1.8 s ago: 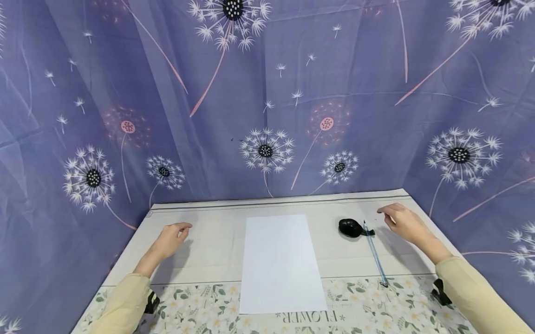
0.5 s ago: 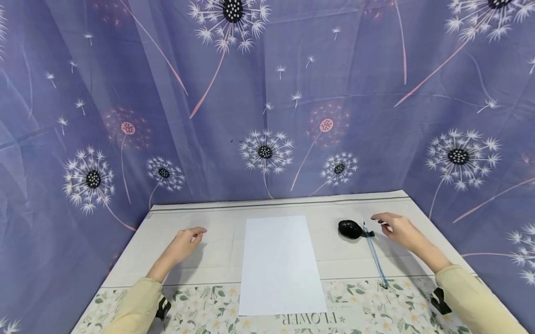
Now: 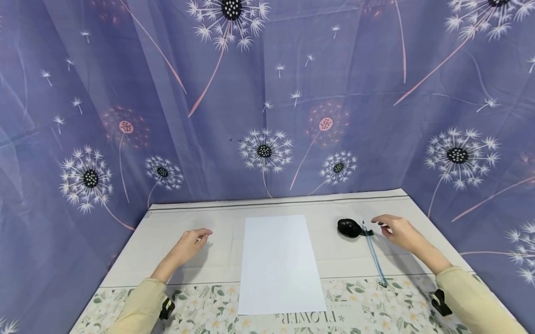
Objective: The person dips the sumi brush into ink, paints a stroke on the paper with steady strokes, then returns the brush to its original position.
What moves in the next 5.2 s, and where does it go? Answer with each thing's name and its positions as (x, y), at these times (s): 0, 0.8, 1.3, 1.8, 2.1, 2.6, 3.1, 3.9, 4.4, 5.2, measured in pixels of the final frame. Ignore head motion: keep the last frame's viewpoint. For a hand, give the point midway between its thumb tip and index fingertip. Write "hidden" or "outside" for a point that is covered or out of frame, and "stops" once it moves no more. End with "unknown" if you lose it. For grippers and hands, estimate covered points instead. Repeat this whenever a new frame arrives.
light blue sumi brush: (373, 251) (373, 251) (373, 251) (373, 251) (373, 251) (373, 251) (373, 252) (371, 251) (370, 250) (364, 242)
left hand: (213, 234) (225, 240) (232, 243) (237, 249) (241, 254) (248, 259) stops
right hand: (380, 225) (377, 232) (377, 235) (377, 238) (375, 240) (371, 242) (371, 244) (375, 244) (373, 245) (366, 240)

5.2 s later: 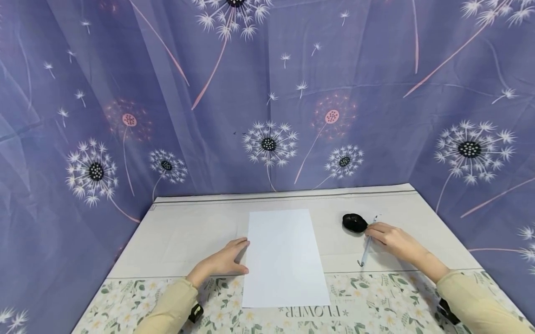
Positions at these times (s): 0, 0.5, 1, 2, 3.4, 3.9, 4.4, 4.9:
light blue sumi brush: (369, 238) (367, 230) (366, 223) (366, 212) (376, 200) (374, 203) (373, 205) (376, 201)
right hand: (371, 236) (370, 229) (369, 223) (368, 213) (374, 204) (370, 206) (368, 209) (372, 205)

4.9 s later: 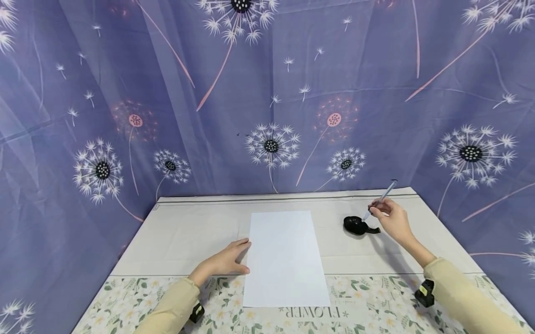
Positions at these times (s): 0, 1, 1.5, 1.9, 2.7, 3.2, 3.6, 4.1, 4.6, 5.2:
light blue sumi brush: (377, 203) (379, 198) (377, 193) (373, 191) (358, 188) (348, 189) (344, 189) (341, 189) (334, 190) (326, 189)
right hand: (373, 207) (377, 201) (375, 195) (372, 193) (356, 192) (347, 192) (344, 192) (340, 192) (333, 192) (325, 191)

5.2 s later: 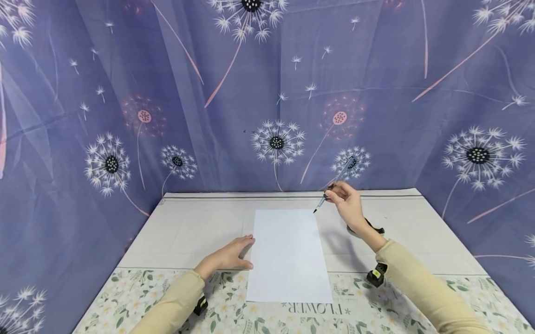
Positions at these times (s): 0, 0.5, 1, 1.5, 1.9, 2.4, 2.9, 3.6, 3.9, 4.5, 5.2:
light blue sumi brush: (331, 187) (327, 188) (320, 191) (314, 192) (308, 193) (305, 196) (302, 198) (295, 204) (292, 205) (288, 208) (283, 211)
right hand: (330, 190) (326, 191) (321, 193) (314, 195) (307, 197) (304, 199) (299, 203) (293, 210) (289, 211) (285, 213) (281, 217)

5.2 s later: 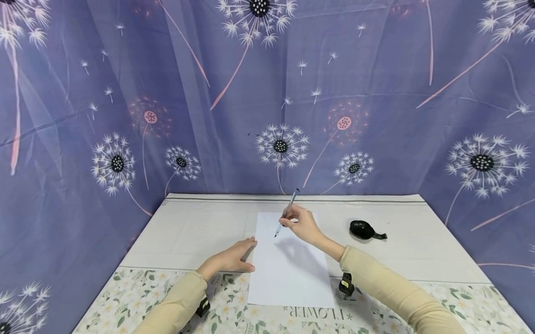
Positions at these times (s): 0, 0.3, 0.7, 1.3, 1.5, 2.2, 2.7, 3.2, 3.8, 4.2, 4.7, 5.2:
light blue sumi brush: (286, 213) (284, 214) (282, 216) (278, 220) (279, 220) (280, 222) (279, 223) (283, 221) (291, 221) (298, 220) (309, 219) (312, 220)
right hand: (284, 220) (282, 220) (279, 221) (277, 225) (277, 226) (279, 228) (279, 228) (282, 227) (290, 227) (297, 227) (308, 227) (313, 227)

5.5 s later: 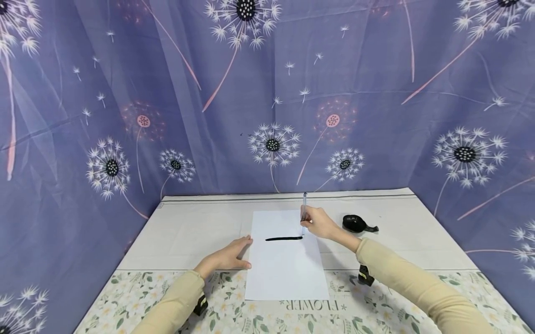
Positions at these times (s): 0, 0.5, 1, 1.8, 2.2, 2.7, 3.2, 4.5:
light blue sumi brush: (303, 216) (305, 214) (310, 209) (320, 211) (328, 209) (334, 214) (338, 219) (349, 230)
right hand: (305, 223) (306, 221) (309, 215) (317, 214) (324, 211) (333, 212) (338, 215) (350, 224)

